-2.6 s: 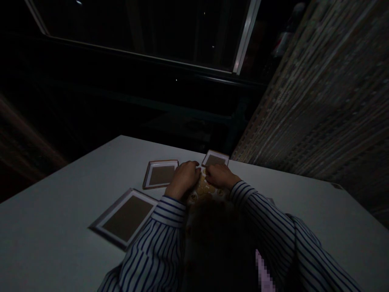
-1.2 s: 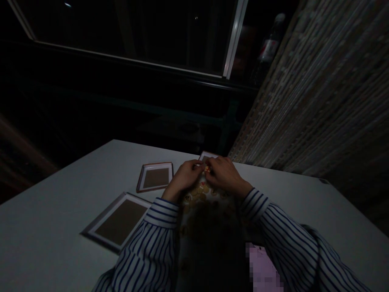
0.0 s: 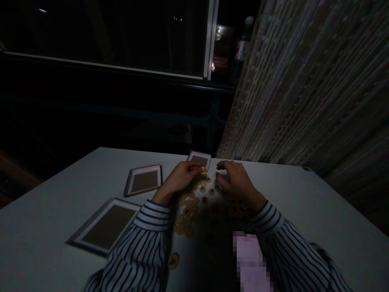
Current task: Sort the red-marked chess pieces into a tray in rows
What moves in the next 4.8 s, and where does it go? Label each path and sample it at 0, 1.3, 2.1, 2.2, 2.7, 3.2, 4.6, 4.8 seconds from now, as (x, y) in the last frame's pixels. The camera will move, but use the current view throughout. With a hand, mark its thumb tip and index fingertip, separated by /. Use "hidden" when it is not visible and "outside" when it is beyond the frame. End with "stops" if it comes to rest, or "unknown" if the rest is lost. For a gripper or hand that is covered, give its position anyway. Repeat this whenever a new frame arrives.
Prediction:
round wooden chess piece with red character: (204, 170) (215, 175) (236, 172) (236, 173) (240, 178) stops
left hand: (204, 170)/(204, 168) (217, 172)/(215, 172) (236, 171)/(234, 170) (236, 172)/(235, 171) (240, 176)/(237, 176) stops
right hand: (218, 175)/(217, 168) (242, 175)/(238, 173) (250, 173)/(246, 172) (250, 172)/(247, 172) (247, 176)/(244, 175) stops

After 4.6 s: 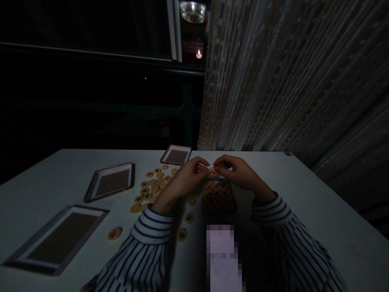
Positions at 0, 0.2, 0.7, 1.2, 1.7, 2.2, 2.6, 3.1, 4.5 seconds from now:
round wooden chess piece with red character: (212, 171) (212, 171) (212, 170) (211, 170) (212, 169) (212, 171) (216, 172) (222, 177) hidden
left hand: (211, 172)/(210, 166) (212, 172)/(210, 167) (212, 171)/(210, 166) (209, 170)/(208, 165) (209, 169)/(209, 167) (210, 170)/(211, 170) (208, 170)/(209, 168) (204, 173)/(206, 171) (202, 178)/(204, 178)
right hand: (216, 169)/(213, 167) (217, 170)/(214, 168) (217, 169)/(214, 167) (216, 171)/(211, 167) (212, 174)/(210, 167) (213, 177)/(210, 169) (217, 176)/(215, 169) (223, 180)/(223, 178) (220, 182)/(222, 182)

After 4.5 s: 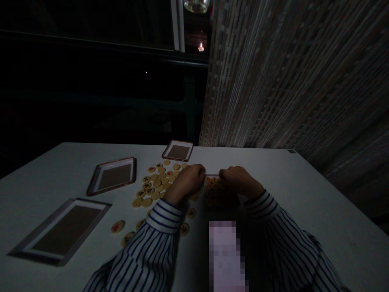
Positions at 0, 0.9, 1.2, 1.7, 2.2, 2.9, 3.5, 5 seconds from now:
left hand: (204, 174)/(206, 173) (203, 174)/(205, 173) (203, 174)/(205, 173) (203, 174)/(205, 173) (203, 174)/(205, 174) (204, 174)/(205, 174) (203, 174)/(205, 174) (205, 179)/(209, 181)
right hand: (222, 178)/(224, 178) (225, 177)/(224, 178) (227, 178)/(225, 177) (226, 178)/(224, 178) (226, 178)/(224, 179) (226, 178)/(224, 179) (230, 173)/(227, 172) (234, 173)/(234, 176)

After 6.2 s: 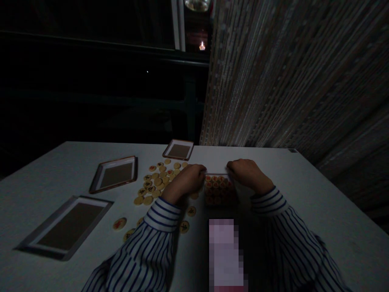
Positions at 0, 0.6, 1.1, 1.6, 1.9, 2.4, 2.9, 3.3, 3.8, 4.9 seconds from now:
left hand: (204, 174)/(207, 173) (209, 169)/(210, 162) (173, 159)/(174, 152) (146, 160)/(149, 154) (145, 164)/(148, 157) (149, 167)/(151, 162) (151, 169)/(153, 167) (153, 169)/(156, 169) (153, 169)/(156, 169) (153, 160)/(157, 157)
right hand: (231, 169)/(232, 171) (225, 162)/(225, 164) (218, 165)/(218, 165) (199, 167)/(197, 165) (176, 162)/(176, 163) (167, 162)/(166, 164) (163, 161)/(164, 163) (164, 163)/(165, 165) (164, 165)/(165, 168) (170, 163)/(169, 164)

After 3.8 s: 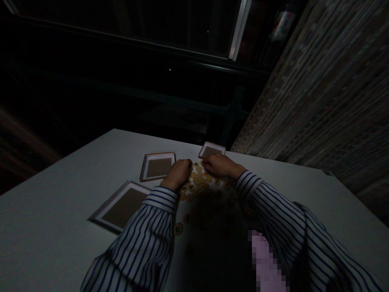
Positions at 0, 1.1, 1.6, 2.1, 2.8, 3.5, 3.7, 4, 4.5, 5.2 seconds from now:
round wooden chess piece with red character: hidden hidden (205, 157) (213, 161) (237, 170) (258, 175) (263, 175) (269, 176) stops
left hand: (193, 167)/(193, 167) (200, 159)/(200, 156) (206, 158)/(206, 154) (215, 162)/(214, 157) (241, 170)/(238, 161) (261, 178)/(257, 166) (266, 179)/(262, 167) (271, 178)/(267, 167) (270, 177)/(268, 166) (273, 178)/(269, 168)
right hand: (206, 166)/(204, 168) (214, 164)/(210, 165) (224, 164)/(219, 165) (238, 166)/(231, 164) (259, 171)/(250, 168) (272, 175)/(264, 172) (275, 175)/(267, 174) (278, 174)/(271, 174) (278, 174)/(271, 173) (275, 177)/(271, 175)

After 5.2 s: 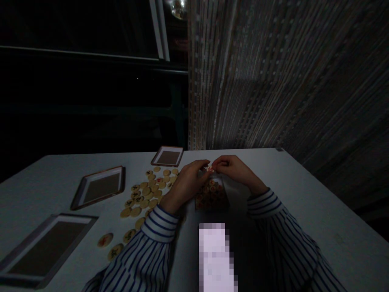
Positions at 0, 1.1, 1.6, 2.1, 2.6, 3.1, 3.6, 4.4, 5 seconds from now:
round wooden chess piece with red character: (210, 169) (209, 167) (210, 169) (217, 175) (220, 178) hidden hidden hidden hidden
left hand: (212, 171)/(211, 162) (207, 166)/(208, 166) (206, 168)/(207, 167) (199, 170)/(201, 166) (197, 175)/(201, 172) (198, 176)/(201, 175) stops
right hand: (215, 169)/(212, 168) (210, 172)/(207, 166) (211, 173)/(209, 167) (217, 178)/(218, 174) (221, 181)/(222, 178) (222, 182)/(221, 179) (220, 181)/(220, 179) (219, 181)/(219, 181) (220, 180)/(220, 182)

